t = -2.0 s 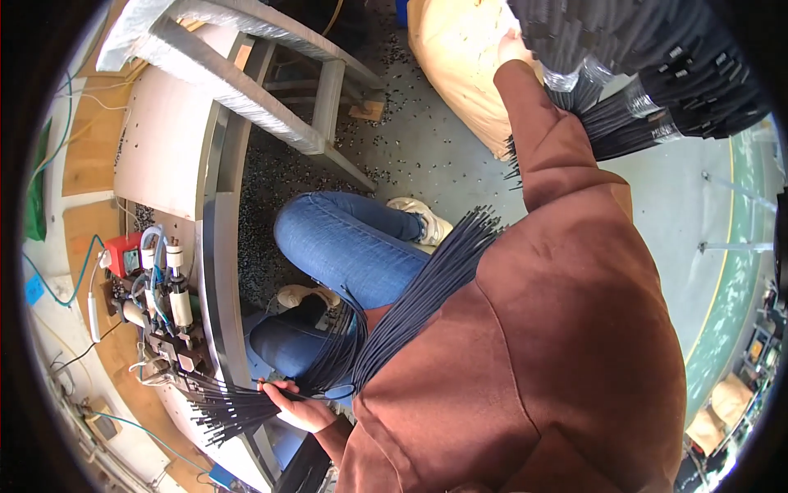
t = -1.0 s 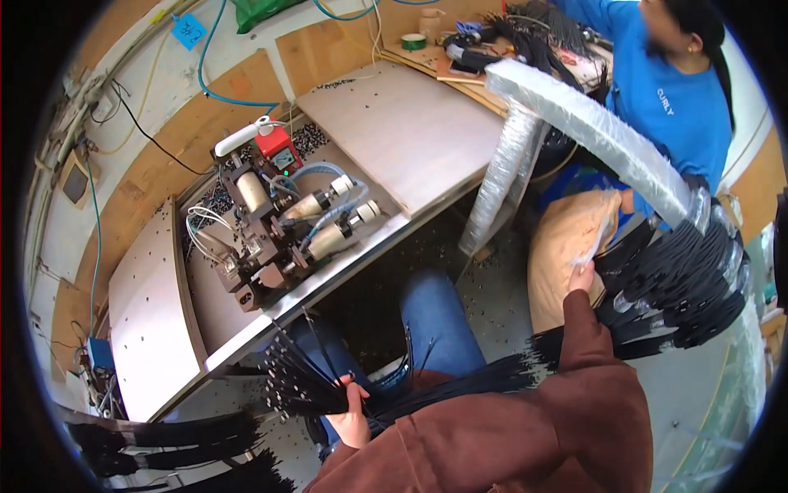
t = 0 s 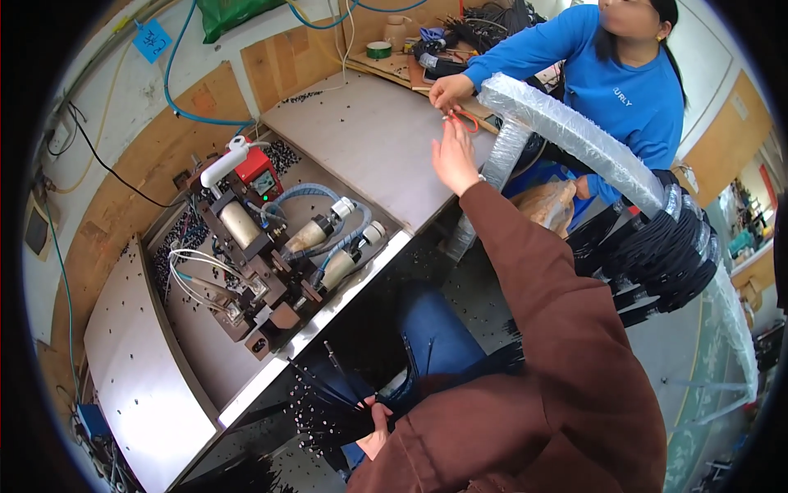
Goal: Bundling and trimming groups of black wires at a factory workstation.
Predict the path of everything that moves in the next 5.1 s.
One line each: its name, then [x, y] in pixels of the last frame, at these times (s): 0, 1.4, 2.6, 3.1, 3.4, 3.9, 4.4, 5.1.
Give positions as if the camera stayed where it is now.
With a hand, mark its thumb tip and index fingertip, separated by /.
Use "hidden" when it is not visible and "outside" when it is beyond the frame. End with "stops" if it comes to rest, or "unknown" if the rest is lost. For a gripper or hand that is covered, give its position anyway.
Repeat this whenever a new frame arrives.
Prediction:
large bundle of black cords: [353, 422] [370, 435] [354, 434] [355, 429] [357, 429] [364, 429] [352, 443] [285, 439]
orange-handled scissors: [461, 120] hidden [429, 406] [414, 414] [424, 415] [427, 416] [438, 268] hidden
left hand: [377, 404]/[372, 398] [361, 416]/[357, 407] [379, 415]/[373, 406] [379, 417]/[379, 410] [382, 417]/[384, 411] [395, 420]/[397, 415] [381, 429]/[383, 423] [302, 429]/[308, 419]
right hand: [434, 141]/[446, 122] [535, 160]/[534, 173] [437, 420]/[419, 387] [424, 426]/[402, 398] [421, 419]/[418, 399] [427, 418]/[421, 397] [442, 280]/[436, 259] [466, 105]/[473, 104]

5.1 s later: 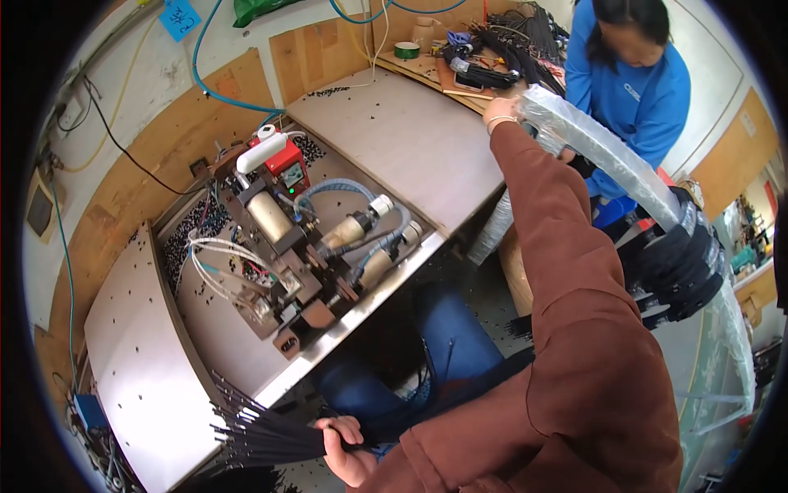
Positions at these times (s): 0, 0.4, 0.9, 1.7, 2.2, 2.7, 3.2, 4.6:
large bundle of black cords: [308, 440] [299, 422] [301, 428] [293, 423] [319, 421] [317, 409] [313, 403] [389, 371]
left hand: [326, 429]/[333, 419] [316, 413]/[320, 404] [319, 416]/[322, 407] [300, 400]/[299, 387] [340, 393]/[346, 384] [342, 391]/[349, 382] [341, 385]/[348, 377] [417, 393]/[415, 389]
right hand: [492, 109]/[498, 109] [505, 96]/[513, 97] [499, 98]/[505, 98] [389, 431]/[386, 430] [367, 354]/[358, 354] [354, 350]/[351, 354] [339, 348]/[339, 352] [403, 392]/[388, 395]

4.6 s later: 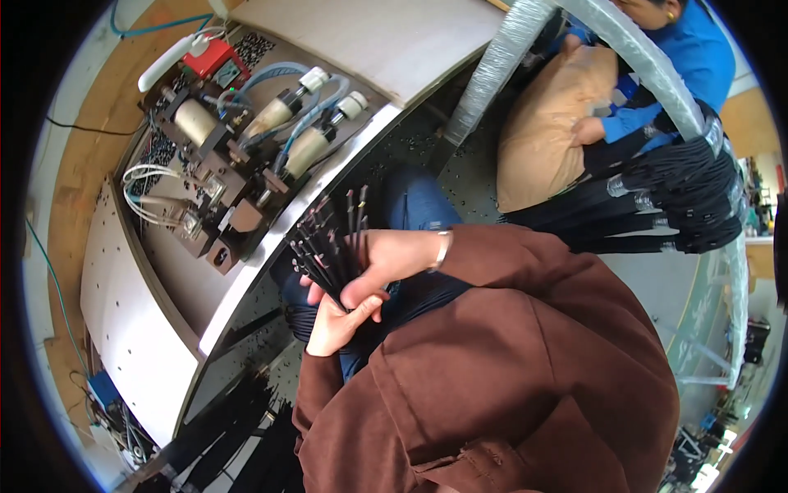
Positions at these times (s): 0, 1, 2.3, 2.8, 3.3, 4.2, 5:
large bundle of black cords: [340, 274] [287, 304] [273, 316] [267, 307] [270, 306] [275, 305] [277, 300]
small bunch of black cords: hidden [267, 251] [268, 261] [267, 223] [260, 215] [289, 214] [290, 225]
left hand: [378, 298]/[378, 292] [321, 290]/[325, 286] [299, 289]/[304, 281] [294, 285]/[289, 280] unknown
right hand: [345, 303]/[335, 304] [291, 279]/[285, 275] [275, 284]/[280, 288] [267, 262]/[269, 272] [257, 250]/[260, 263] [278, 258]/[277, 259] [279, 276]/[282, 276]

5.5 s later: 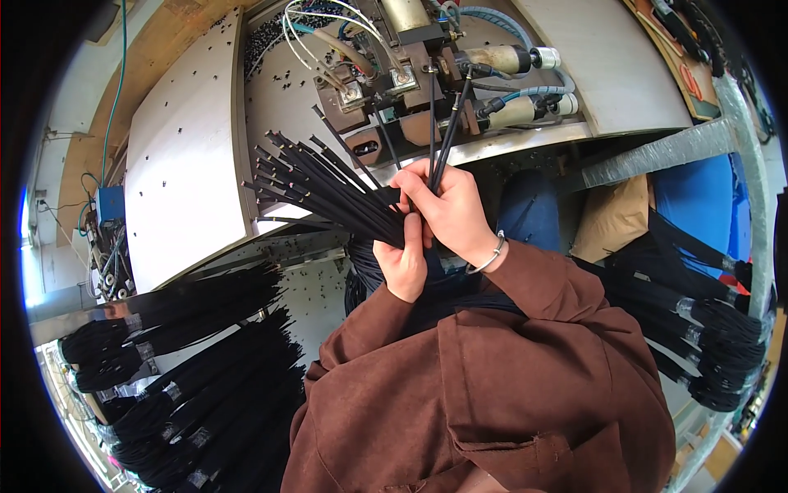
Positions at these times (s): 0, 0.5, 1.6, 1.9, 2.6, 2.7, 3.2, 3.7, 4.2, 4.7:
large bundle of black cords: [367, 216] [368, 209] [374, 207] [380, 213] [364, 205] [364, 206] [364, 206] [359, 202] [352, 196] [376, 217]
small bunch of black cords: [440, 154] [434, 147] [444, 155] [457, 167] [437, 149] [437, 149] [436, 155] [447, 152] [438, 143] [455, 172]
left hand: [413, 215]/[412, 206] [415, 210]/[417, 203] [416, 216]/[421, 207] [420, 219]/[428, 211] [400, 205]/[411, 198] [398, 205]/[409, 197] [403, 207]/[413, 201] [394, 204]/[394, 198] [388, 201]/[393, 190] [414, 224]/[413, 204]
right hand: [403, 176]/[397, 184] [398, 176]/[394, 186] [406, 186]/[403, 189] [413, 195]/[410, 192] [404, 170]/[396, 176] [403, 168]/[395, 174] [405, 182]/[399, 189] [406, 175]/[400, 182] [398, 166]/[394, 176] [416, 196]/[411, 189]

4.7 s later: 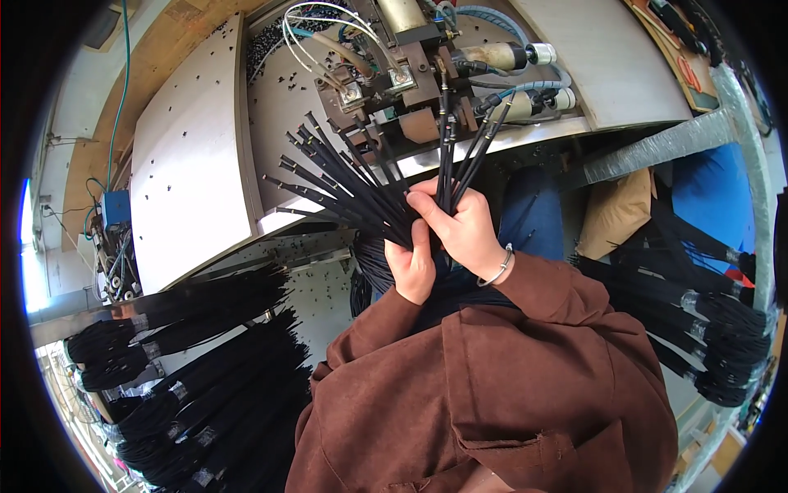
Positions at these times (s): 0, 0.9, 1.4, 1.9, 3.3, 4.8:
large bundle of black cords: [379, 216] [364, 196] [371, 209] [375, 196] [358, 215] [419, 288]
small bunch of black cords: [456, 170] [428, 145] [442, 161] [448, 142] [438, 172] [491, 254]
left hand: [416, 222]/[415, 202] [397, 201]/[400, 182] [405, 213]/[408, 198] [406, 203]/[412, 192] [399, 226]/[396, 203] [451, 299]/[440, 259]
right hand: [418, 194]/[413, 188] [394, 169]/[392, 178] [409, 184]/[408, 190] [413, 169]/[411, 179] [408, 210]/[410, 207] [458, 296]/[456, 279]

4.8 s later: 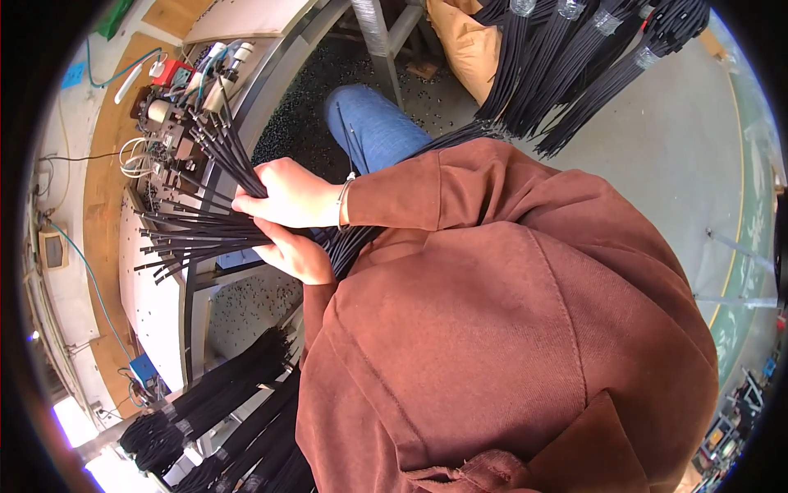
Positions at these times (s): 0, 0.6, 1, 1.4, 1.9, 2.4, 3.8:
large bundle of black cords: [236, 230] [240, 244] [242, 254] [243, 245] [240, 225] [213, 232] [223, 228]
small bunch of black cords: [238, 166] [237, 183] [233, 196] [241, 188] [239, 158] [215, 157] [219, 154]
left hand: [256, 218]/[250, 204] [260, 228]/[257, 211] [260, 240]/[257, 219] [265, 233]/[263, 214] [258, 210]/[259, 197] [231, 204]/[240, 192] [240, 210]/[242, 199]
right hand: [237, 208]/[246, 202] [238, 226]/[248, 218] [238, 234]/[246, 227] [242, 226]/[250, 219] [233, 194]/[239, 196] [210, 184]/[215, 188] [211, 185]/[216, 184]

